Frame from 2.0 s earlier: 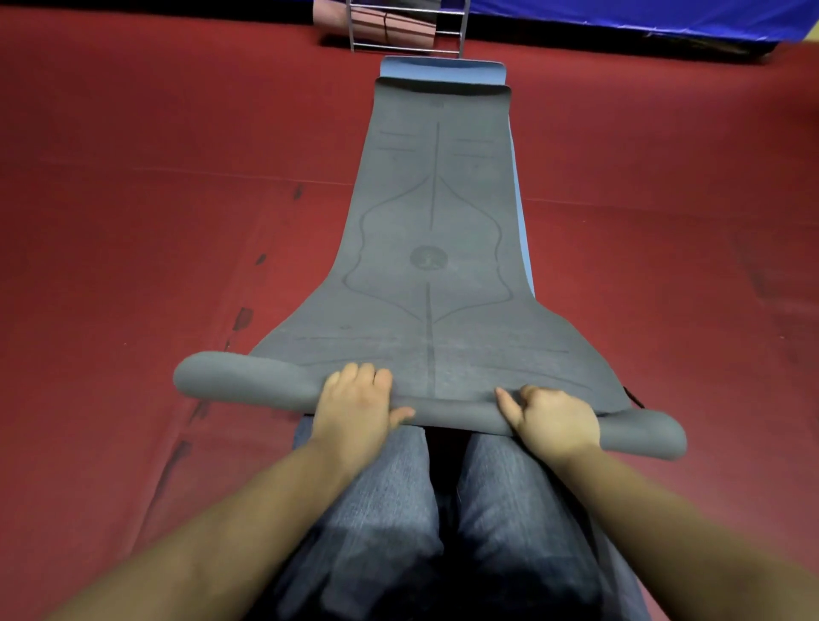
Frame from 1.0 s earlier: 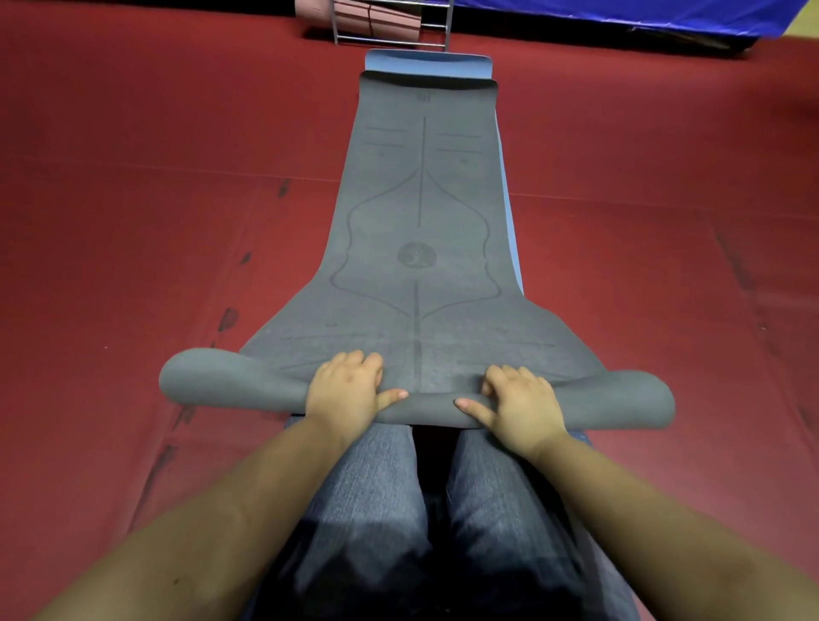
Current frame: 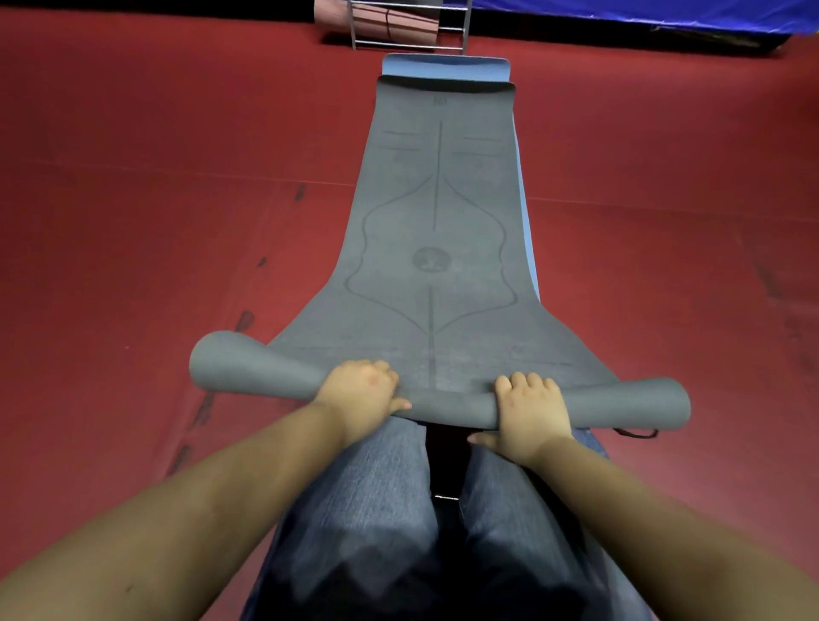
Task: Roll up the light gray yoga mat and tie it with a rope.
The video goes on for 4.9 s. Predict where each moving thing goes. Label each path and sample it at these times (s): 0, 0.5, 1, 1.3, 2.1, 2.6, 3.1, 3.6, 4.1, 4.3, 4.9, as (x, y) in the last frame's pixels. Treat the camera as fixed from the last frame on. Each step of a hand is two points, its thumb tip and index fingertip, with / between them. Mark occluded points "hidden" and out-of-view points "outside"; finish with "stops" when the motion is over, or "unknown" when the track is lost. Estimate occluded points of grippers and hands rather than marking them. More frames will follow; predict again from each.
light gray yoga mat: (433, 297) (431, 293) (431, 294) (433, 290) (430, 268) (449, 283) (472, 414) (453, 450) (451, 455) (451, 457) (449, 444)
left hand: (410, 394)/(388, 378) (430, 417)/(396, 374) (430, 429)/(411, 367) (432, 423)/(407, 373) (416, 360)/(401, 328) (435, 355)/(421, 312) (406, 447)/(424, 439) (399, 570)/(402, 531) outside/(395, 536) outside/(388, 553) (456, 596)/(388, 524)
right hand: (467, 434)/(501, 393) (493, 448)/(513, 407) (494, 425)/(507, 395) (491, 397)/(494, 378) (516, 392)/(521, 354) (614, 376)/(618, 349) (669, 466)/(688, 460) (553, 589)/(546, 534) (538, 579)/(542, 526) (553, 607)/(562, 560) (540, 582)/(561, 540)

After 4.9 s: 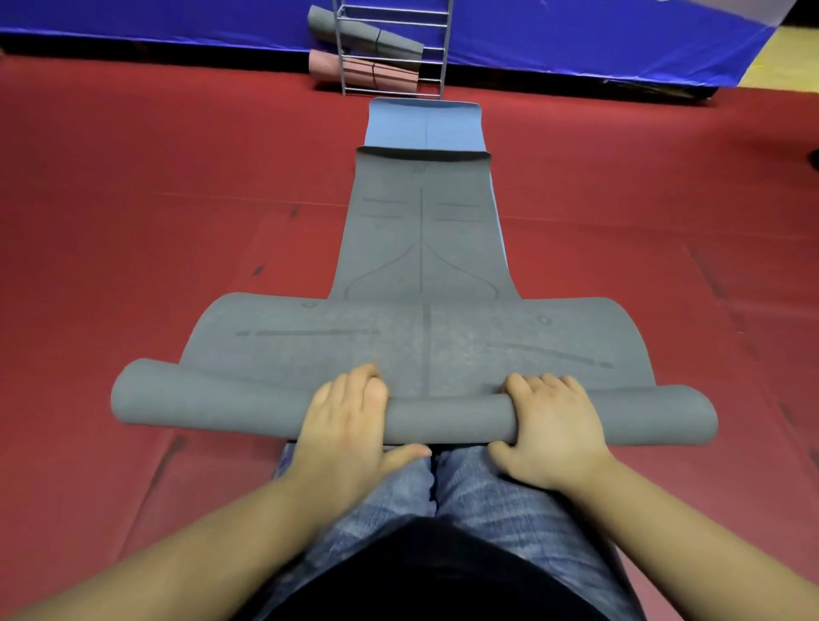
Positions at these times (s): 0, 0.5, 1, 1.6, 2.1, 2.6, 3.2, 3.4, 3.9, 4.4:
light gray yoga mat: (425, 339) (430, 323) (428, 307) (424, 294) (423, 281) (421, 269) (418, 253) (420, 251) (424, 252) (434, 184)
left hand: (432, 443)/(378, 401) (439, 405)/(388, 373) (439, 393)/(396, 354) (435, 378)/(393, 341) (421, 366)/(400, 314) (409, 335)/(401, 289) (412, 332)/(403, 277) (403, 314)/(401, 278) (399, 310)/(399, 277) (399, 201)/(406, 154)
right hand: (499, 443)/(516, 417) (480, 418)/(511, 395) (474, 412)/(494, 373) (481, 394)/(490, 354) (480, 367)/(482, 331) (467, 347)/(467, 298) (474, 331)/(473, 299) (469, 337)/(476, 285) (475, 312)/(477, 280) (510, 255)/(522, 196)

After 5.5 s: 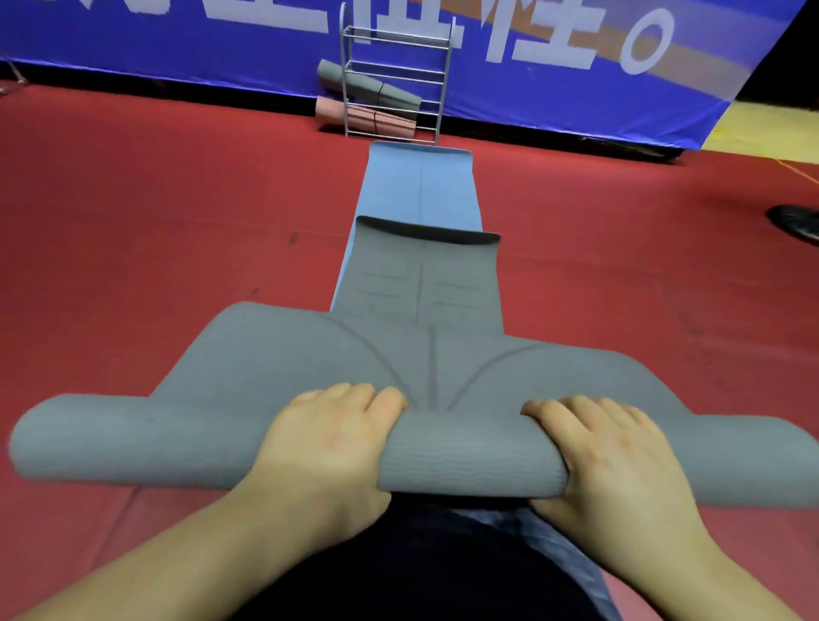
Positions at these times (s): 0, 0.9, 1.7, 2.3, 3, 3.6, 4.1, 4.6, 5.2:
light gray yoga mat: (430, 391) (431, 388) (432, 363) (432, 348) (431, 336) (426, 311) (423, 305) (434, 293) (431, 288)
left hand: (374, 532)/(387, 450) (393, 519)/(382, 447) (389, 452)/(396, 384) (391, 431)/(391, 362) (382, 409)/(390, 338) (385, 382)/(393, 330) (403, 369)/(411, 310) (417, 363)/(427, 272) (413, 337)/(422, 285)
right hand: (536, 486)/(530, 423) (488, 504)/(479, 425) (487, 461)/(483, 373) (488, 438)/(483, 355) (479, 420)/(482, 340) (465, 397)/(467, 313) (462, 373)/(461, 296) (465, 356)/(456, 302) (462, 363)/(457, 304)

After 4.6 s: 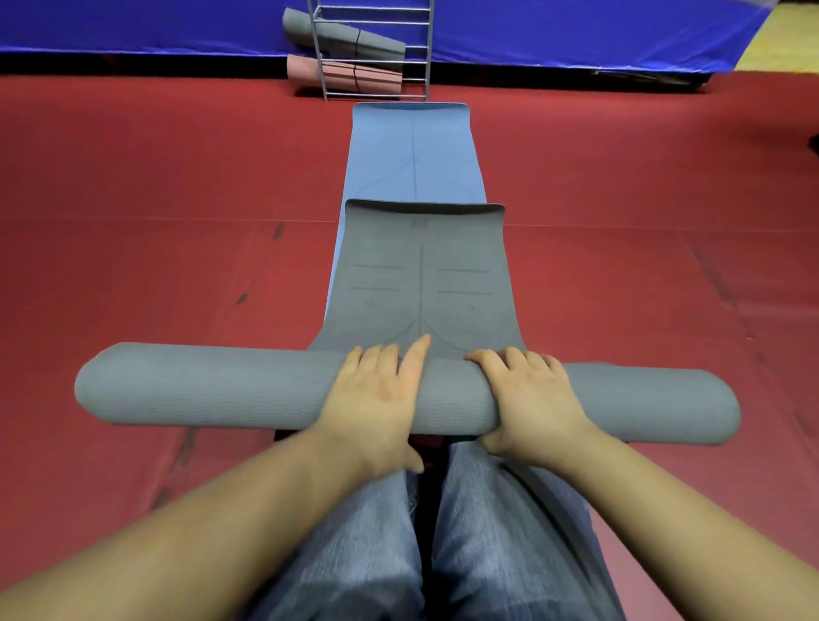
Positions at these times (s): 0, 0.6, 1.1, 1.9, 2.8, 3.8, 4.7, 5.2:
light gray yoga mat: (433, 351) (429, 336) (420, 325) (416, 311) (432, 274) outside (437, 618) (442, 585)
left hand: (418, 451)/(421, 327) (410, 411)/(417, 332) (400, 411)/(395, 326) (389, 378)/(388, 322) (356, 326)/(374, 246) outside/(251, 534) outside outside/(388, 599)
right hand: (478, 431)/(462, 355) (475, 432)/(463, 351) (454, 399)/(458, 303) (467, 392)/(455, 307) (502, 331)/(503, 236) outside/(639, 478) outside/(474, 619) outside/(489, 553)

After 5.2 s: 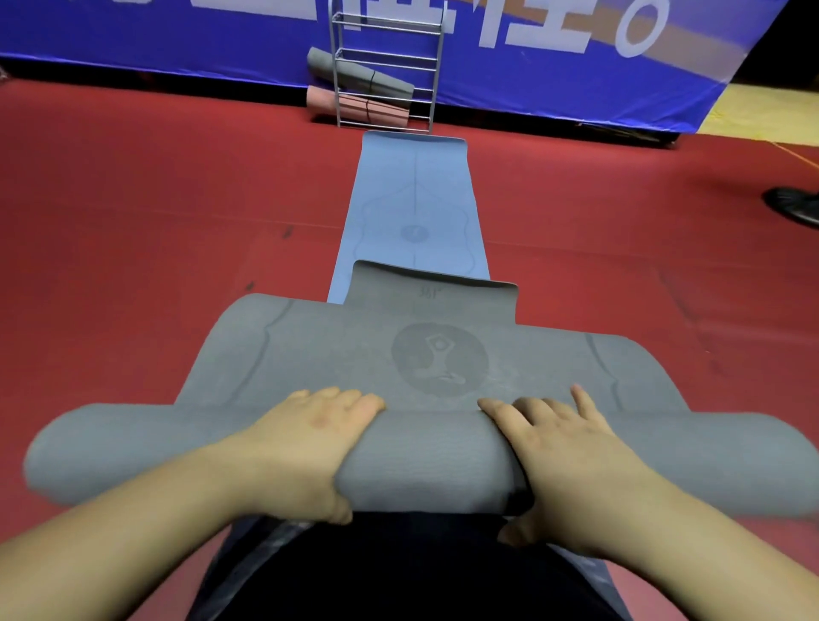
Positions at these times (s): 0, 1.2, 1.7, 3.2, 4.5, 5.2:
light gray yoga mat: (433, 403) (433, 387) (435, 366) (435, 311) (432, 280) (430, 272)
left hand: (362, 509)/(392, 415) (392, 494)/(379, 389) (419, 442)/(422, 331) (423, 378)/(421, 281) (416, 320)/(415, 243) (403, 301)/(404, 246)
right hand: (493, 518)/(467, 387) (495, 468)/(482, 364) (489, 434)/(476, 346) (460, 372)/(451, 292) (459, 330)/(448, 265) (469, 319)/(463, 264)

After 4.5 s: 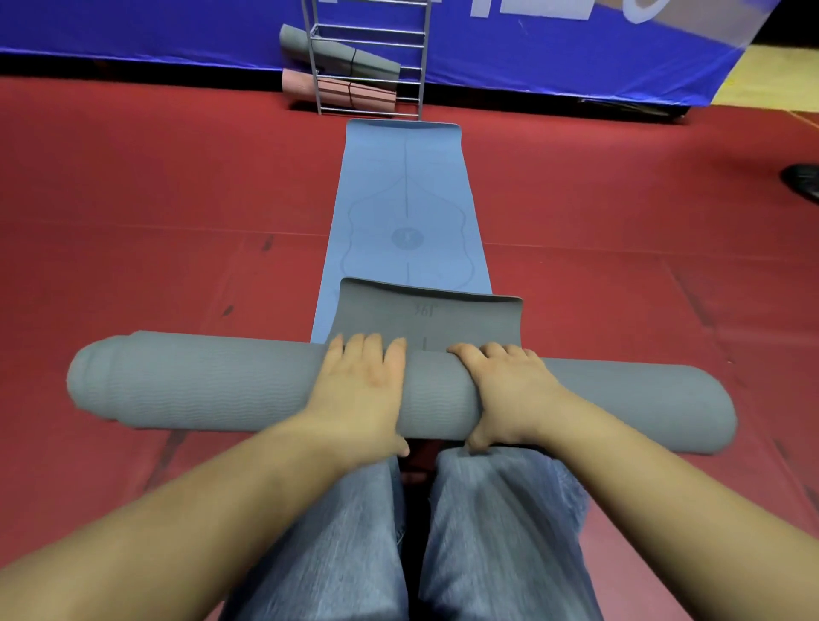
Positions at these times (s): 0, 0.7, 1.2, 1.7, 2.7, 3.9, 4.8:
light gray yoga mat: (427, 375) (425, 351) (421, 349) (424, 355) (502, 298) outside (432, 556)
left hand: (409, 437)/(403, 328) (392, 397)/(390, 318) (381, 393)/(385, 333) (349, 410)/(369, 343) (256, 279)/(280, 7) outside/(351, 607) outside/(400, 473)
right hand: (465, 445)/(448, 346) (475, 417)/(466, 332) (483, 414)/(470, 322) (493, 412)/(486, 338) (704, 343)/outside outside/(494, 559) outside/(471, 479)

